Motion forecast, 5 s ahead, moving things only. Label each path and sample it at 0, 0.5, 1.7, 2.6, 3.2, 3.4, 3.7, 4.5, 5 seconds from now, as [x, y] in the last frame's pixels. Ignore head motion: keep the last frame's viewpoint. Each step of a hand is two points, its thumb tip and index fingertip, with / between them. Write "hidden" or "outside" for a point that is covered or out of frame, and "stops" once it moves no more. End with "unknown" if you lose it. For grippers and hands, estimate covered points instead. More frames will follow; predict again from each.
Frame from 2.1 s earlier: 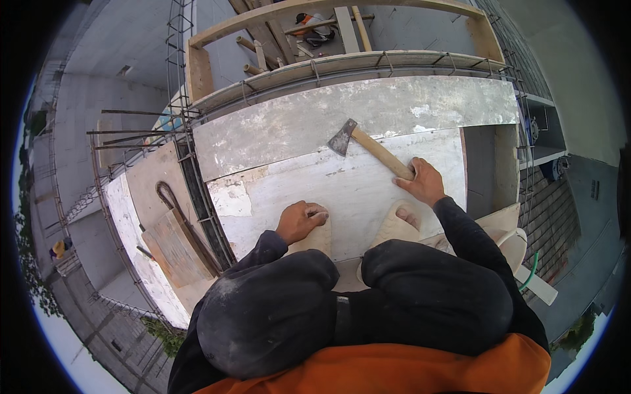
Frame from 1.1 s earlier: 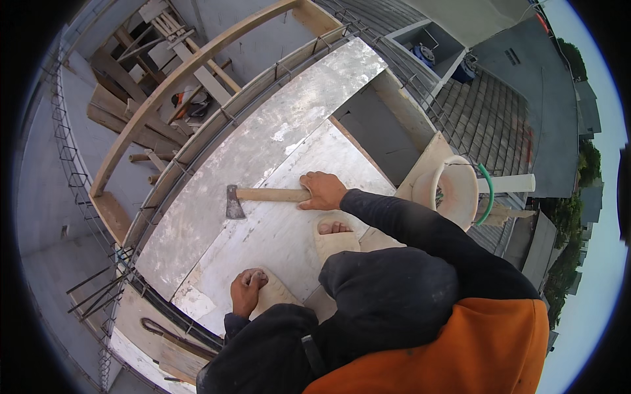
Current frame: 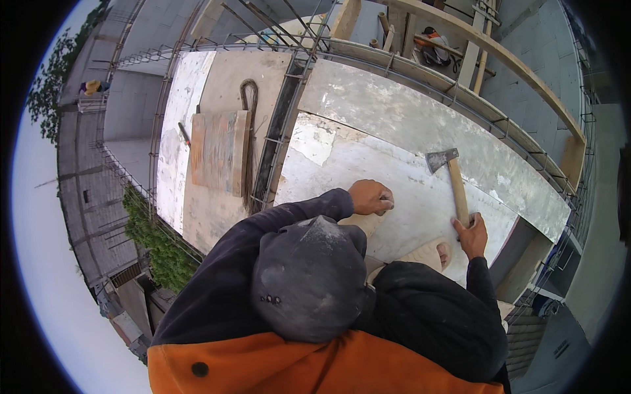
small bunch of nails: hidden hidden [416, 215] [416, 230] [426, 234] [428, 233] [414, 236] hidden hidden
left hand: [390, 206]/[388, 207] [390, 203]/[387, 204] [414, 216]/[407, 223] [411, 226]/[400, 231] [385, 231]/[404, 217] [391, 232]/[402, 222] [399, 235]/[400, 226] [362, 153]/[363, 150] [375, 130]/[380, 127]
right hand: [455, 220]/[469, 222] [454, 218]/[468, 222] [424, 224]/[423, 217] [425, 226]/[421, 230] [429, 230]/[428, 235] [429, 231]/[428, 234] [415, 231]/[414, 236] [486, 308]/[479, 308] [443, 314]/[440, 314]

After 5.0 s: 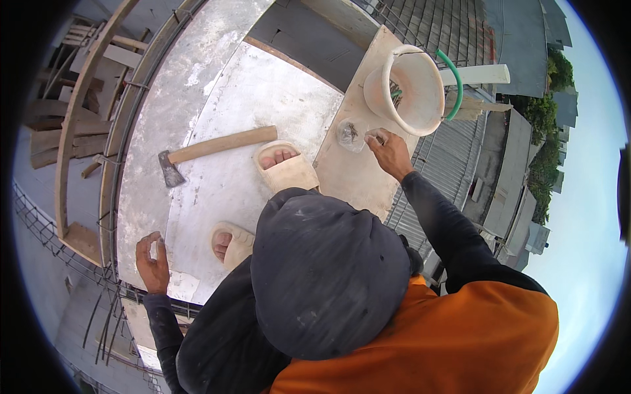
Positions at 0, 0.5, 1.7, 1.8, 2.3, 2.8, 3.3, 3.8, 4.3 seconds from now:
left hand: [161, 243]/[157, 236] [233, 268]/[223, 255] [185, 236]/[153, 231] [174, 234]/[142, 233] [181, 229]/[144, 231] [186, 232]/[146, 234] stops
right hand: [366, 140]/[368, 138] [352, 148]/[359, 137] [291, 97]/[293, 76] [246, 94]/[240, 64] [213, 109]/[173, 88] [214, 111]/[176, 89] unknown

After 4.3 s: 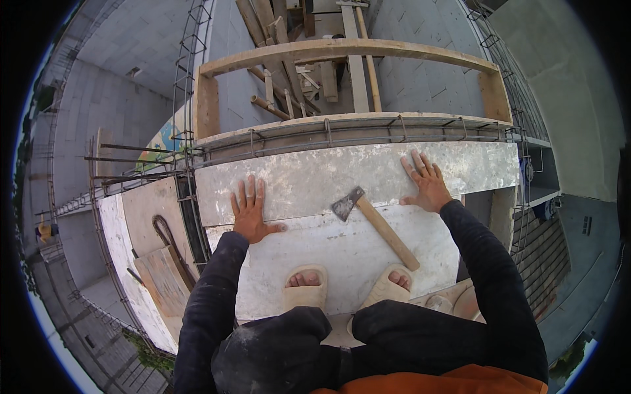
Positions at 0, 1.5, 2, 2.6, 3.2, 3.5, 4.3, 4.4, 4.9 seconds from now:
left hand: [284, 230]/[259, 182] [273, 183]/[248, 149] [278, 182]/[252, 152] [281, 180]/[258, 150] unknown

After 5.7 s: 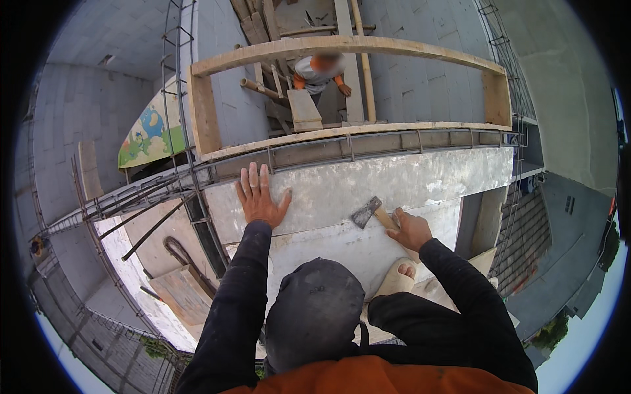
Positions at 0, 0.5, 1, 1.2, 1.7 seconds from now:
hatchet with wooden handle: [389, 224] [414, 215] stops
right hand: [387, 233]/[399, 216] [425, 219]/[437, 207] [423, 179]/[432, 167] [399, 160]/[410, 148] [373, 124]/[379, 111]

